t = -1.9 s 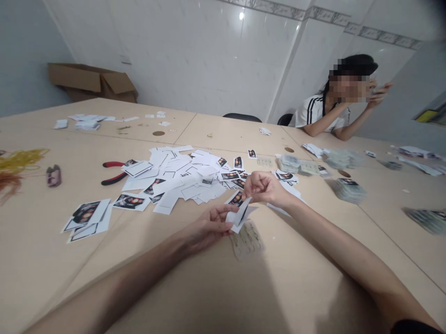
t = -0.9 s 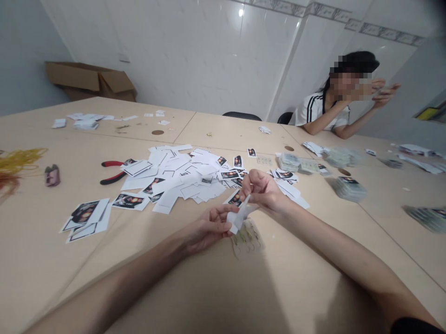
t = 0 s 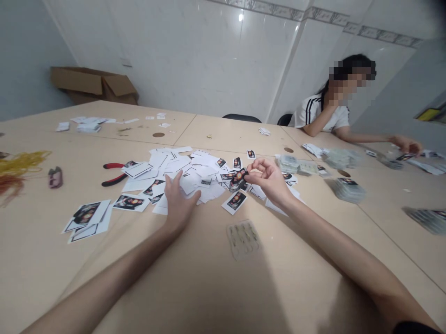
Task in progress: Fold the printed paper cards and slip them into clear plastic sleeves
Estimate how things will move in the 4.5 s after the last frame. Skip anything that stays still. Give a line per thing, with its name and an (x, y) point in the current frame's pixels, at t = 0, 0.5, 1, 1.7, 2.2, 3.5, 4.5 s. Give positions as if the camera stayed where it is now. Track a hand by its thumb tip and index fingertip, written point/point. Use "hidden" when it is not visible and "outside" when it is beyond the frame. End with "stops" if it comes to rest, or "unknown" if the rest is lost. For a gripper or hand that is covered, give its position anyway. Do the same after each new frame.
dark printed picture sticker: (239, 176) (231, 208) (226, 203) (227, 206) (225, 206) (243, 231) (242, 227)
left hand: (202, 190)/(186, 170) (230, 217)/(230, 214) (226, 213)/(226, 196) (228, 214)/(226, 198) (228, 214)/(213, 201) (243, 238)/(235, 215) (242, 238)/(230, 206)
right hand: (246, 178)/(254, 169) (238, 200)/(225, 178) (235, 213)/(226, 188) (229, 224)/(221, 195) (228, 230)/(220, 192) (244, 246)/(243, 218) (242, 243)/(233, 222)

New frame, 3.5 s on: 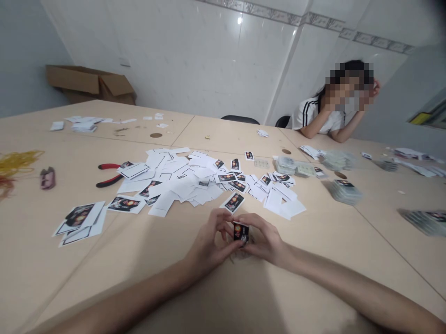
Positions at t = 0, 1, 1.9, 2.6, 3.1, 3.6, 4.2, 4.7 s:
dark printed picture sticker: (240, 233) (239, 229) (247, 225) (248, 222) (243, 230) (239, 230) (239, 234) (247, 228)
clear plastic blister pack: (239, 250) (239, 250) (239, 250) (238, 238) (237, 231) (237, 232) (234, 235) (235, 230)
left hand: (240, 240)/(233, 217) (240, 241)/(228, 207) (227, 219)/(229, 207) (233, 252)/(242, 227) (238, 237)/(238, 234) (243, 242)/(237, 242) (242, 250)/(236, 241) (243, 252)/(242, 224)
right hand: (242, 248)/(241, 220) (240, 245)/(231, 224) (242, 240)/(243, 210) (243, 239)/(243, 206) (239, 249)/(236, 214) (238, 257)/(233, 216) (238, 252)/(234, 220) (243, 245)/(244, 215)

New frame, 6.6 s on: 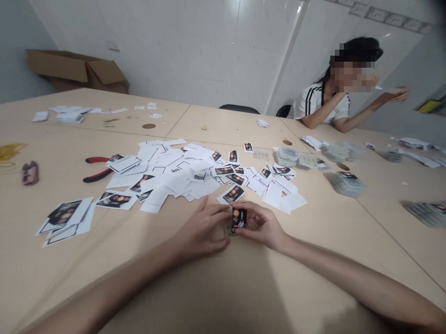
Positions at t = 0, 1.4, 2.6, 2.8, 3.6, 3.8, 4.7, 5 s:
dark printed picture sticker: (239, 220) (236, 227) stops
right hand: (238, 234)/(233, 207) (237, 236)/(229, 216) (238, 240)/(228, 223) stops

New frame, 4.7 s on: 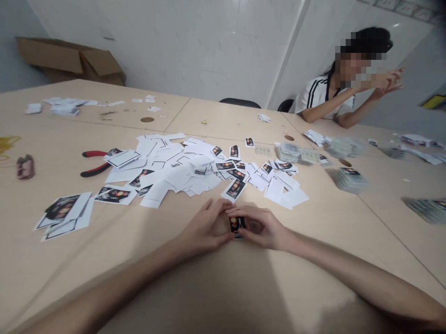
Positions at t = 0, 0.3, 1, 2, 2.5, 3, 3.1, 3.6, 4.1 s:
right hand: (241, 232)/(230, 217) (241, 231)/(228, 216) (243, 235)/(231, 215) (246, 236)/(232, 217) (246, 236)/(233, 215) (245, 236)/(233, 214) (245, 237)/(233, 214) (246, 236)/(232, 215) (242, 222)/(233, 214)

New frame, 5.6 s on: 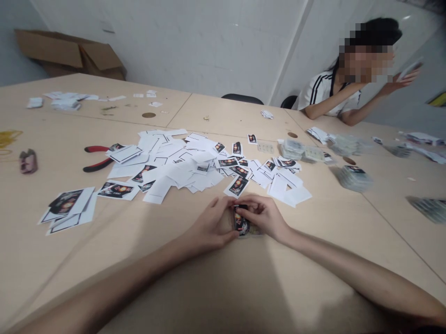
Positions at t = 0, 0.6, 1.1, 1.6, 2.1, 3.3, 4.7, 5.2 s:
dark printed picture sticker: (242, 221) (244, 233) stops
clear plastic blister pack: (247, 224) (251, 237) stops
left hand: (237, 234)/(243, 206) (240, 246)/(246, 211) (242, 246)/(248, 209) (242, 245)/(246, 211) (242, 246)/(247, 209) (242, 246)/(245, 211) (243, 247)/(247, 211) (243, 245)/(249, 213)
right hand: (238, 211)/(235, 206) (242, 224)/(242, 199) (243, 223)/(247, 188) (244, 219)/(238, 203) stops

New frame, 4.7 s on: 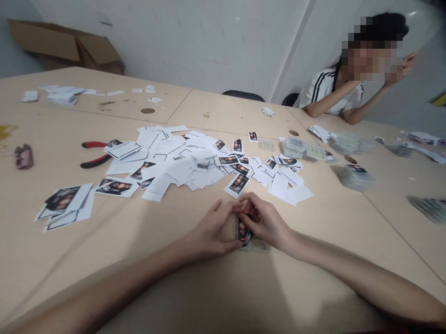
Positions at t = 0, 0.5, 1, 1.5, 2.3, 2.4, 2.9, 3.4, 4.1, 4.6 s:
dark printed picture sticker: (244, 230) (244, 230) (245, 229) (232, 210) (231, 208) (230, 208) (236, 204) (235, 205) (236, 209) (244, 212)
clear plastic blister pack: (251, 235) (251, 235) (252, 234) (240, 211) (239, 207) (238, 206) (243, 202) (240, 201) (240, 205) (242, 205)
left hand: (242, 245)/(247, 209) (243, 243)/(249, 211) (242, 241)/(248, 209) (235, 225)/(232, 195) (235, 224)/(230, 193) (235, 224)/(228, 194) (234, 223)/(236, 214) (238, 228)/(240, 225) (241, 235)/(244, 226) (243, 247)/(248, 239)
right hand: (245, 216)/(238, 205) (246, 217)/(239, 202) (242, 211)/(243, 204) (252, 235)/(243, 213) (244, 243)/(232, 215) (243, 243)/(232, 214) (243, 230)/(237, 207) (241, 232)/(242, 228) (243, 240)/(239, 223) (254, 236)/(246, 217)

